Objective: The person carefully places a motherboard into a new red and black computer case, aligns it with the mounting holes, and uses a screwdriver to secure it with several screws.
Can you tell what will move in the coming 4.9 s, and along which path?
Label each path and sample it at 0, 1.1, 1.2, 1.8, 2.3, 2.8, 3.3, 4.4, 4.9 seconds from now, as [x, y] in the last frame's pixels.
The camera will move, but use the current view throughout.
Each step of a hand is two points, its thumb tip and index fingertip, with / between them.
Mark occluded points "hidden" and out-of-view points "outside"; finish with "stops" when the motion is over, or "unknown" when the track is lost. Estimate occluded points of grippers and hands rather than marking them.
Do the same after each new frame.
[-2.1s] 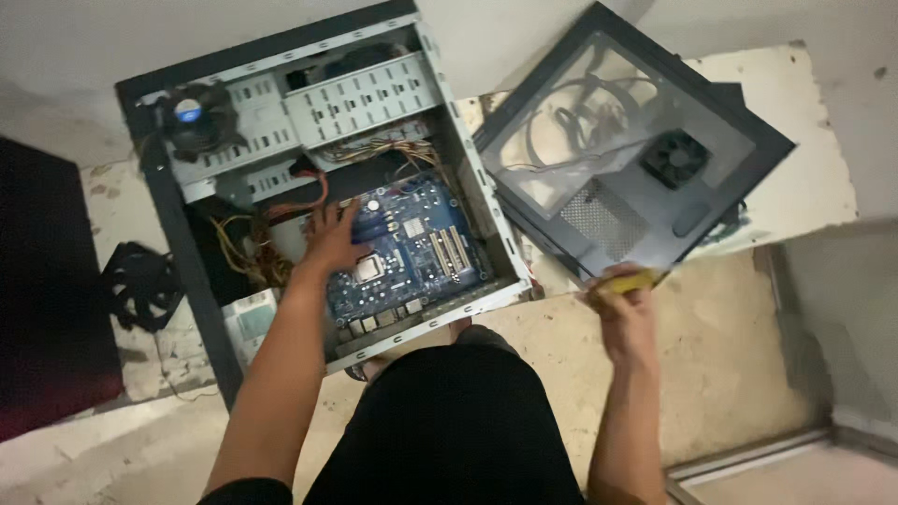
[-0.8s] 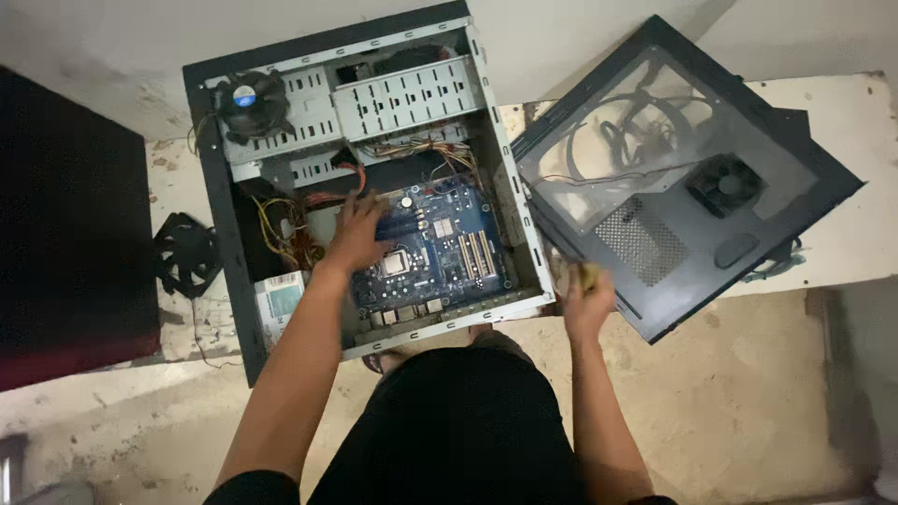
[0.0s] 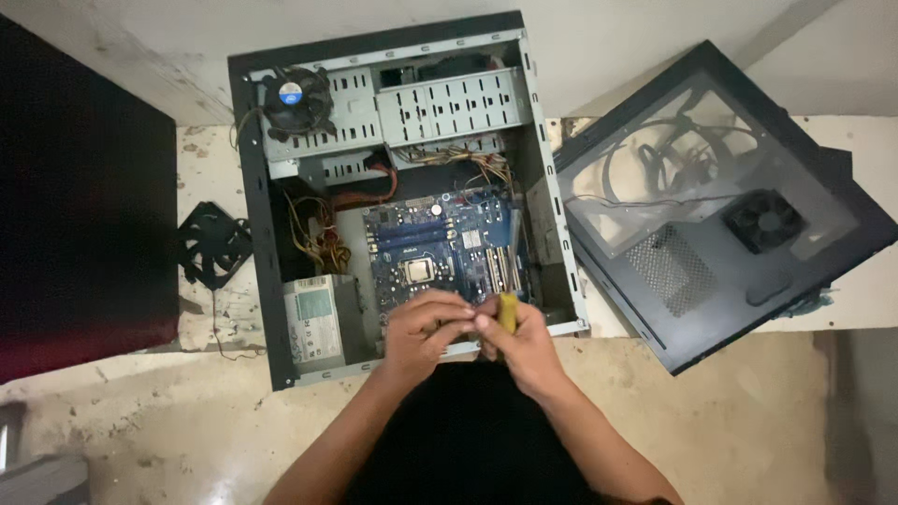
yellow-handled screwdriver: [509, 292] [502, 324] [502, 324] [506, 330] [509, 321] [527, 285] [518, 260] [604, 273] [549, 282]
left hand: [472, 318]/[476, 311] [412, 290]/[408, 281] [412, 290]/[409, 281] [419, 294]/[417, 282] [417, 292]/[415, 284] [424, 295]/[421, 291] [420, 292]/[416, 286] [476, 222]/[460, 191] [478, 223]/[464, 192]
right hand: [476, 318]/[479, 319] [513, 343]/[508, 317] [513, 343]/[508, 319] [516, 348]/[512, 326] [566, 348]/[558, 313] [589, 290]/[592, 260] [580, 247]/[579, 230] [656, 279]/[682, 250] [558, 293]/[563, 272]

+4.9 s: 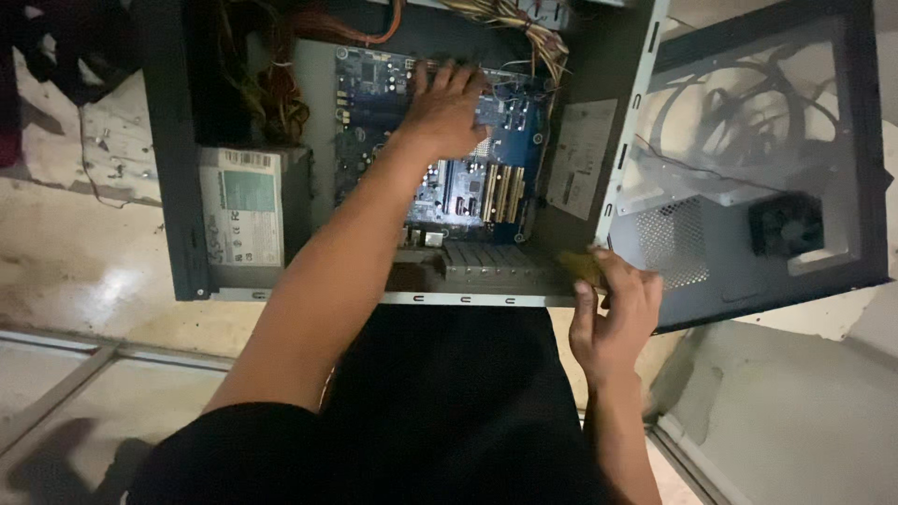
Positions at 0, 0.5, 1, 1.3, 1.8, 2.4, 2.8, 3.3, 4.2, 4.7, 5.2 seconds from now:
yellow-handled screwdriver: [574, 262] [566, 260] [565, 259] [565, 259] [562, 268] [555, 272] [556, 274] [567, 278] [562, 284] [572, 285] [576, 292]
left hand: [491, 128]/[485, 75] [494, 135]/[486, 73] [488, 137]/[483, 73] [486, 138]/[483, 72] [487, 139]/[481, 72] [484, 138]/[488, 76] [482, 139]/[479, 76] [481, 139]/[479, 78] [478, 138]/[475, 75] [466, 150]/[475, 76] [462, 143]/[475, 77]
right hand: [582, 283]/[595, 256] [575, 276]/[587, 252] [575, 277]/[586, 253] [570, 277]/[584, 256] [581, 289]/[577, 262] [554, 289]/[565, 274] [549, 296]/[560, 267] [569, 308]/[561, 260] [555, 304]/[557, 268] [571, 310]/[569, 260] [589, 315]/[567, 273]

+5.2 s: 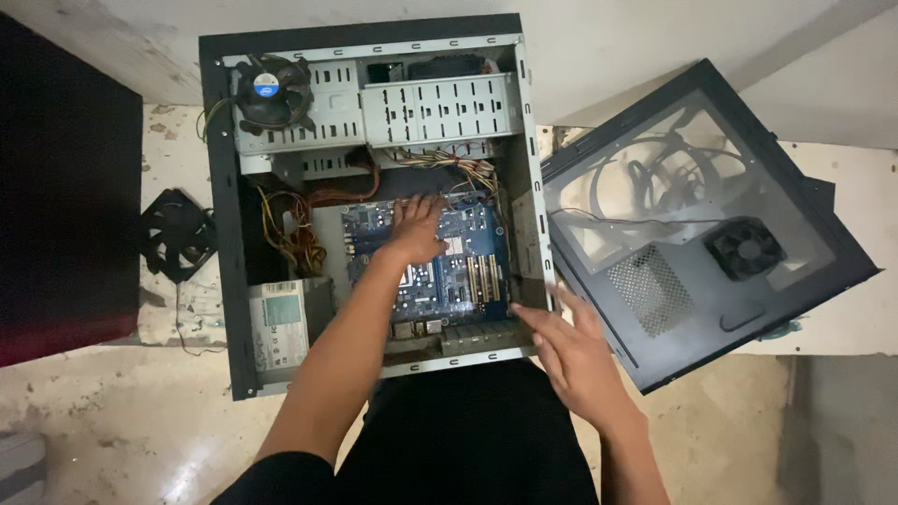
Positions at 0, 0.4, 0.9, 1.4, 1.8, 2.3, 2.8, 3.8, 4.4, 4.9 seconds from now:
yellow-handled screwdriver: [523, 323] [523, 313] [530, 321] [530, 318] [532, 320] [546, 325] [718, 320] [570, 289] stops
red and white toothbrush: hidden hidden hidden hidden hidden hidden [569, 309] [569, 309] [569, 309] [643, 284]
left hand: [445, 248]/[443, 200] [445, 248]/[445, 201] [443, 252]/[442, 201] [444, 249]/[441, 201] [442, 250]/[445, 200] [445, 248]/[443, 202] [444, 246]/[441, 197] [440, 247]/[442, 200] [445, 245]/[443, 199] [400, 251]/[393, 196]
right hand: [535, 337]/[515, 311] [531, 339]/[518, 307] [530, 329]/[531, 318] [529, 322]/[543, 315] [528, 330]/[544, 318] [530, 331]/[544, 318] [771, 356]/[762, 357] [565, 323]/[567, 321] [552, 332]/[564, 325] [674, 329]/[670, 321]

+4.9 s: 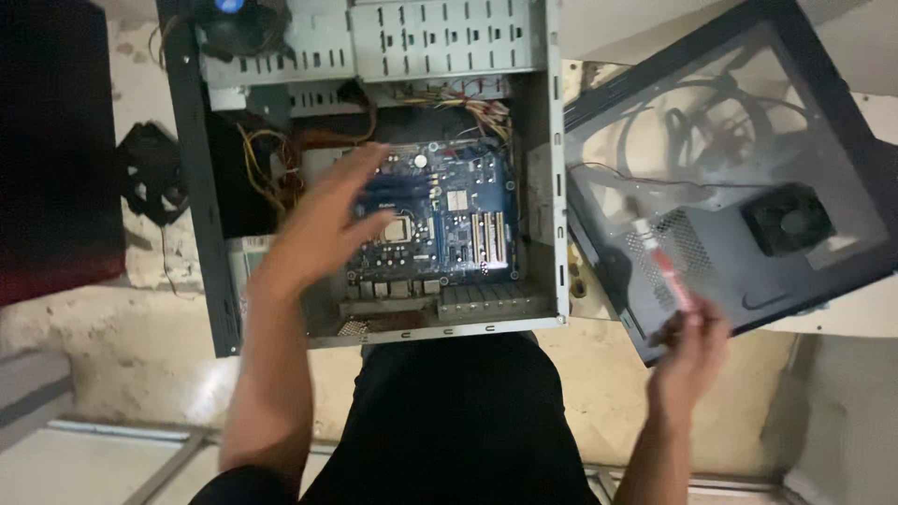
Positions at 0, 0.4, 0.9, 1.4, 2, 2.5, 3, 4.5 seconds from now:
red and white toothbrush: [665, 267] [505, 255] [492, 232] [459, 268] [422, 261] [375, 257] [325, 248] [316, 263]
left hand: [389, 214]/[381, 148] [236, 281]/[199, 257] [246, 276]/[194, 256] [240, 282]/[193, 257] stops
right hand: [692, 313]/[687, 302] [582, 245]/[566, 245] [525, 230]/[517, 217] [445, 250]/[452, 252] [429, 236]/[432, 239] [381, 236]/[381, 235] [343, 224]/[341, 223] [327, 231]/[321, 228]

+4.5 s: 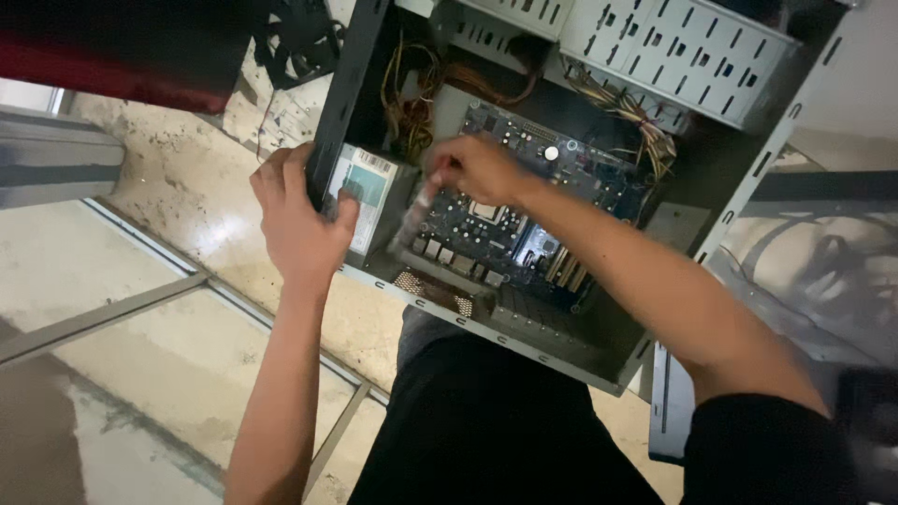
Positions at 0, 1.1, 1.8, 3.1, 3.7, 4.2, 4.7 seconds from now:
red and white toothbrush: [420, 206] [499, 224] [449, 234] [459, 214] [473, 201] [478, 137] [492, 134]
right hand: [437, 175]/[432, 169] [499, 189]/[501, 187] [469, 233]/[475, 230] [494, 195]/[491, 194] [494, 184]/[490, 179] [491, 140]/[490, 138] [510, 154]/[507, 148]

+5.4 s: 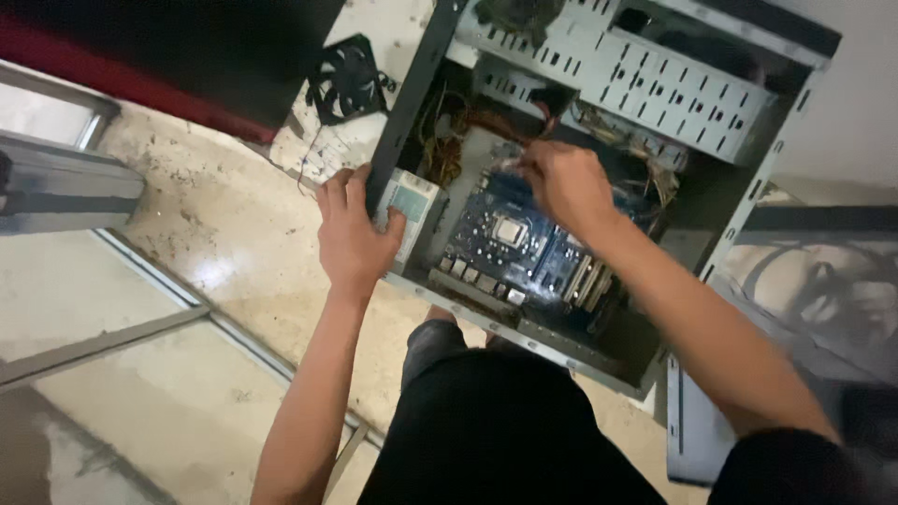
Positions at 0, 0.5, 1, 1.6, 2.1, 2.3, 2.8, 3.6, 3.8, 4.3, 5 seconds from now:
red and white toothbrush: [511, 164] [504, 186] [479, 195] [477, 206] [489, 199] [531, 145] [549, 166] [698, 312] [698, 317] [675, 320] [668, 326]
right hand: [524, 172]/[528, 176] [514, 190]/[516, 192] [508, 189]/[509, 193] [521, 201]/[521, 206] [521, 204]/[523, 201] [537, 165]/[544, 161] [594, 181]/[595, 176] [691, 351]/[706, 340] [689, 354]/[704, 342] [671, 350]/[687, 340] [670, 404]/[706, 395]

